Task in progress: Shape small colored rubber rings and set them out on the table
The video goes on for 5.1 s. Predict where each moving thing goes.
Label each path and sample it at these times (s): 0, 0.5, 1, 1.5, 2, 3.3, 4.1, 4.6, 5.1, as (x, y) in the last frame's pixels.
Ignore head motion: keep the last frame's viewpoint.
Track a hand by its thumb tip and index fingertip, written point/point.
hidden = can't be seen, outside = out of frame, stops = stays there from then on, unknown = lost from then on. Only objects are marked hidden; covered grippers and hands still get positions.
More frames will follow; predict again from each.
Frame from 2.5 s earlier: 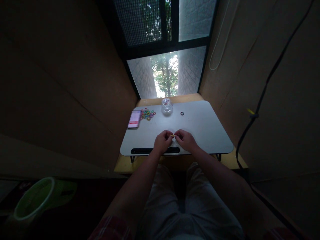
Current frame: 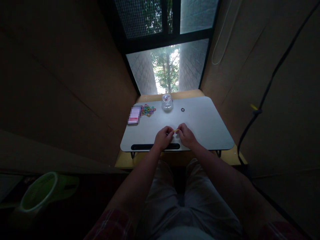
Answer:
yellow rubber ring: (175, 131) (176, 132) (174, 130) (175, 131) (175, 131) (172, 129) (167, 114) stops
left hand: (173, 132)/(173, 132) (174, 132)/(173, 133) (174, 132)/(173, 132) (174, 133)/(173, 131) (175, 133)/(174, 133) (171, 130)/(170, 128) (170, 119)/(171, 116) (171, 119)/(170, 112) (171, 119)/(171, 113)
right hand: (179, 131)/(178, 130) (179, 132)/(177, 131) (177, 131)/(175, 130) (178, 131)/(175, 131) (176, 131)/(176, 131) (184, 128)/(182, 125) (180, 120)/(181, 113) (181, 117)/(181, 113) (183, 116)/(182, 114)

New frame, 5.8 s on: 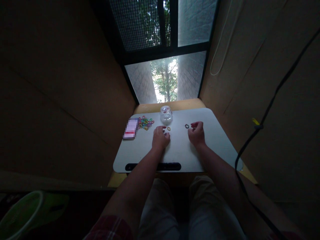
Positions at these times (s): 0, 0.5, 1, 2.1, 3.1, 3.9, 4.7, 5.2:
orange-yellow rubber ring: (146, 129) (146, 129) (146, 130) (175, 145) stops
left hand: (167, 134)/(166, 128) (153, 138)/(149, 132) (154, 133)/(148, 127) (174, 147)/(173, 145) (177, 150)/(177, 143) (175, 147)/(174, 148) (175, 148)/(176, 144) (173, 146)/(173, 145)
right hand: (192, 130)/(194, 124) (188, 146)/(188, 146) (188, 144)/(188, 144) (176, 150)/(173, 144) (177, 145)/(177, 150) (178, 148)/(176, 146) (176, 148)/(175, 150) (176, 149)/(175, 149)

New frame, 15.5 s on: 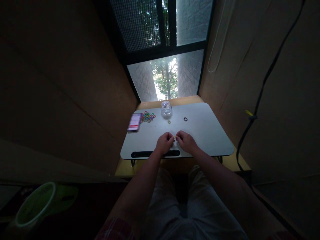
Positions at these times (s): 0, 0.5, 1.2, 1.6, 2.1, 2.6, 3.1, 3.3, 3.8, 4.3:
orange-yellow rubber ring: (175, 138) (168, 132) (163, 122) (164, 123) (166, 123) (168, 125) (170, 127) (170, 126) (172, 127) (171, 121)
left hand: (174, 138)/(172, 140) (168, 132)/(166, 134) (165, 122)/(164, 123) (165, 123)/(164, 122) (166, 124)/(169, 120) (167, 125)/(169, 125) (168, 126)/(170, 125) (170, 126)/(171, 123) (172, 127)/(169, 126) (172, 121)/(170, 120)

